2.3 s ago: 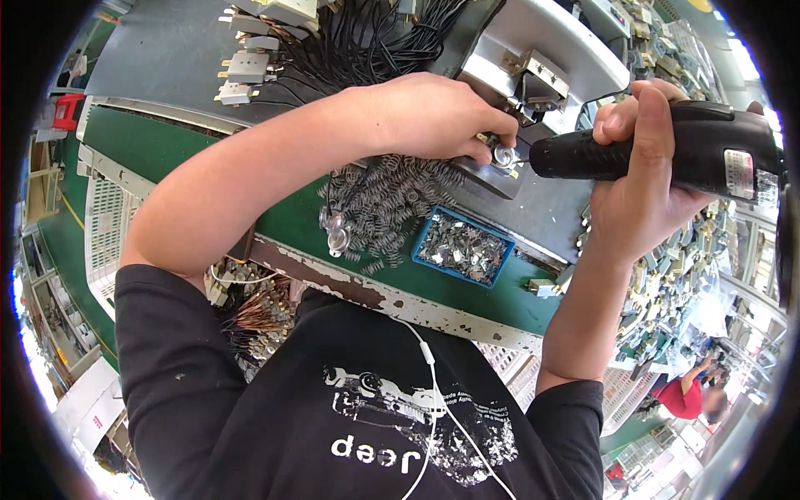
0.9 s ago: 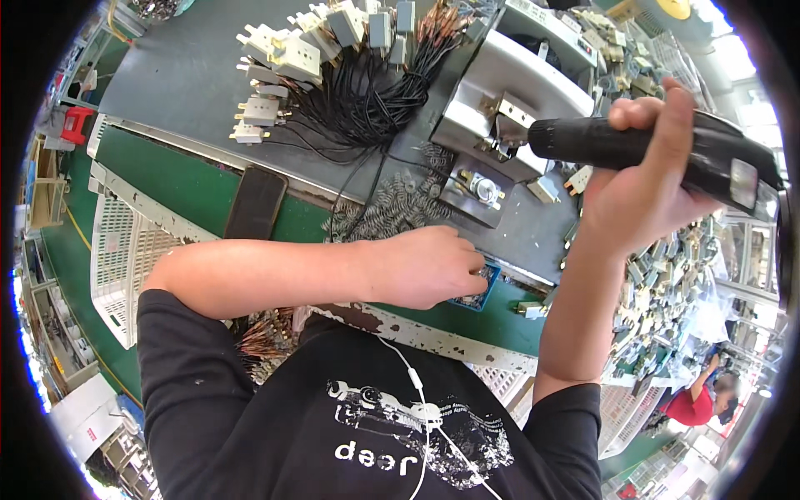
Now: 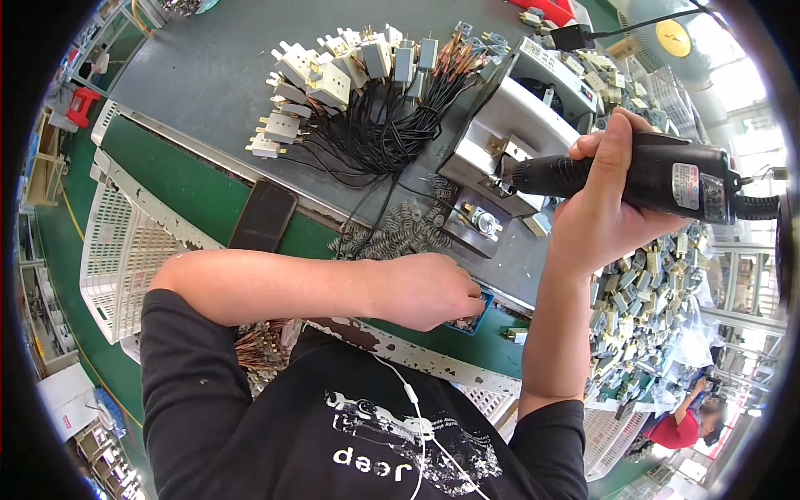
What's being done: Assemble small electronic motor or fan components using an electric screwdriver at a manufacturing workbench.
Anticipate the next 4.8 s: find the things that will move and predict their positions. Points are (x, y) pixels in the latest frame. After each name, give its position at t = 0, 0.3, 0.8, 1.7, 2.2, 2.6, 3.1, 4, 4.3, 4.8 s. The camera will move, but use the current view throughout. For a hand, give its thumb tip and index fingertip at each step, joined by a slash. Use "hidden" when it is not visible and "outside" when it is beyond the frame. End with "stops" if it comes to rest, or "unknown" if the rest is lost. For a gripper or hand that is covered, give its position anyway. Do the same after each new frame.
black electric screwdriver: (631, 177) (635, 187) (635, 209) (580, 141) (582, 161) (579, 151) (652, 221) (631, 180) stops
gray switch assembly with metal cap and cable: (482, 220) (482, 220) (482, 220) (482, 220) (482, 220) (482, 220) (482, 238) (363, 60) hidden hidden
gray switch housing with brass terminals: hidden hidden hidden hidden hidden hidden hidden (537, 229) (532, 233) (531, 246)
left hand: (450, 315)/(462, 308) (464, 226)/(461, 222) (462, 226)/(466, 217) (462, 219)/(463, 207) (461, 226)/(458, 204) (461, 226)/(455, 206) (457, 243)/(477, 228) (350, 78)/(346, 65) (420, 135)/(435, 126) (425, 142)/(428, 135)
right hand: (616, 118)/(686, 145) (613, 134)/(662, 135) (605, 165)/(612, 151) (524, 119)/(552, 104) (510, 137)/(534, 122) (514, 133)/(534, 115) (646, 184)/(686, 181) (545, 241)/(556, 229) (530, 251)/(544, 239) (528, 264)/(550, 238)

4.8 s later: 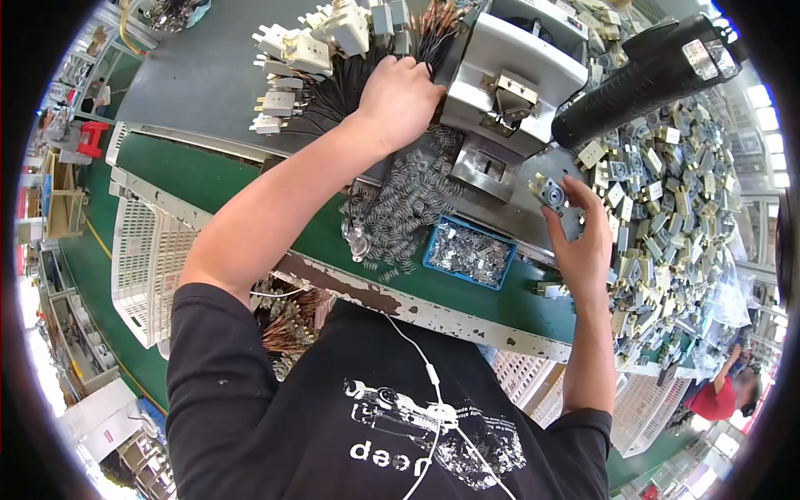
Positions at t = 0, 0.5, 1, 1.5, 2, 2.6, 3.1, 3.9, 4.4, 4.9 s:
gray switch housing with brass terminals: (549, 191) (498, 168) stops
round metal cap with black cable: (359, 245) (359, 245) (359, 245) (359, 245) (344, 243) (381, 248) (450, 252) (483, 252) (501, 252) (512, 247)
small coil spring: hidden (434, 102) (407, 127) (359, 177) (363, 170) (360, 167) hidden hidden hidden hidden
left hand: (425, 101)/(428, 94) (428, 119)/(430, 104) (401, 131)/(409, 128) (359, 188)/(354, 181) (367, 185)/(365, 183) (370, 182)/(367, 177) (415, 147)/(407, 138) (479, 182)/(497, 179) (483, 166)/(487, 161) (486, 179)/(493, 162)
right hand: (549, 211)/(567, 178) (504, 190)/(508, 161) (499, 187)/(502, 166) (420, 250)/(398, 225) (376, 269)/(352, 249) (395, 268)/(376, 238) (433, 209)/(423, 199) (483, 224)/(472, 222) (470, 239)/(460, 218) (485, 251)/(493, 220)

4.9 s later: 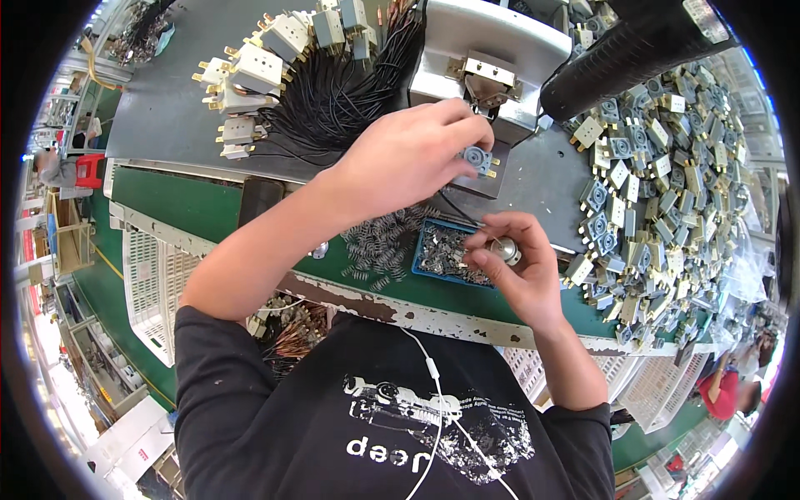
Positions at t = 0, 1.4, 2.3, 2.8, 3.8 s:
round metal cap with black cable: (504, 250) (515, 171) (481, 198) (470, 202) (476, 156)
left hand: (469, 175)/(474, 156) (440, 186)/(445, 177) (449, 212)/(430, 185) (447, 217)/(426, 190) (459, 168)/(475, 148)
right hand: (475, 254)/(481, 219) (535, 165)/(514, 146) (481, 219)/(473, 181) (477, 223)/(468, 185) (644, 27)/outside

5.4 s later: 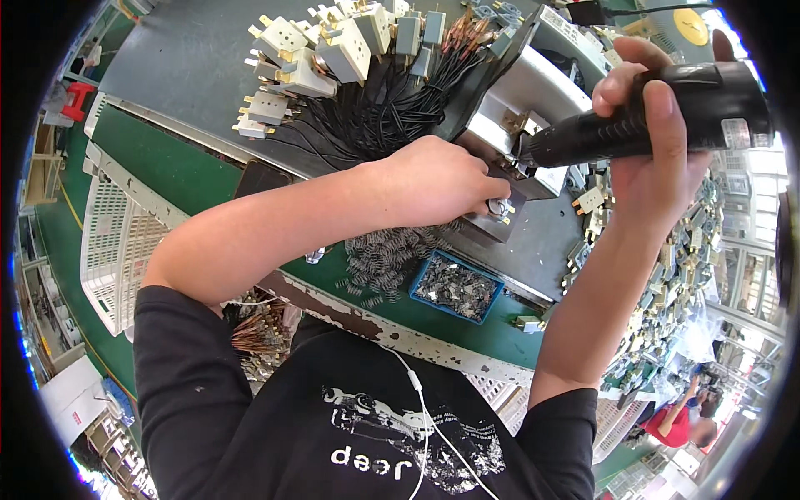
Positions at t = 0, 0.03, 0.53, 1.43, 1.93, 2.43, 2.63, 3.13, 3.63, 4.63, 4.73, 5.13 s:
black electric screwdriver: (650, 119) (650, 118) (644, 216) (637, 210) (632, 210) (629, 219) (642, 228) (665, 180) (660, 163) (648, 159) (647, 165) (646, 157)
right hand: (662, 93)/(698, 26) (655, 81)/(697, 24) (665, 157)/(661, 145) (654, 161)/(649, 146) (642, 165)/(660, 151) (670, 182)/(658, 157) (708, 206)/(694, 169) (694, 129)/(693, 121) (668, 86)/(721, 128) (668, 90)/(707, 114) (671, 99)/(720, 130) (682, 83)/(730, 91)

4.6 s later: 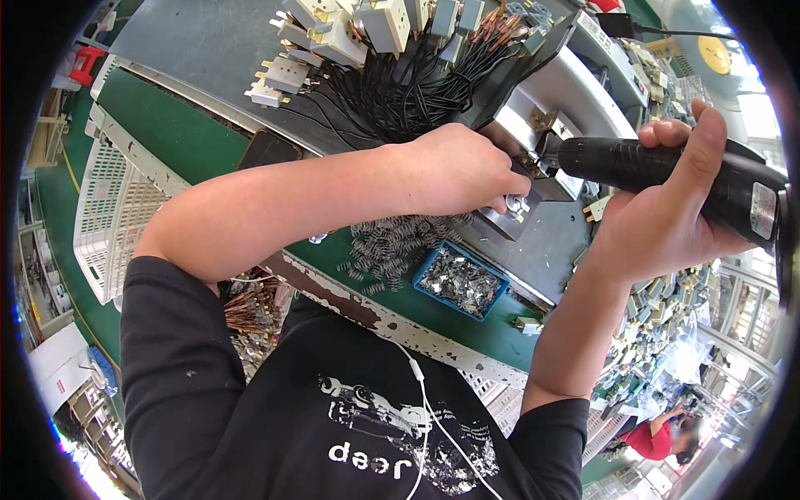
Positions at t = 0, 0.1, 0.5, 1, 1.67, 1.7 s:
black electric screwdriver: (675, 175) (674, 180) (673, 173) (684, 189) (687, 141) (688, 140)
right hand: (703, 113)/(733, 142) (706, 122)/(743, 159) (716, 109)/(756, 124) (723, 148)/(714, 127) unknown

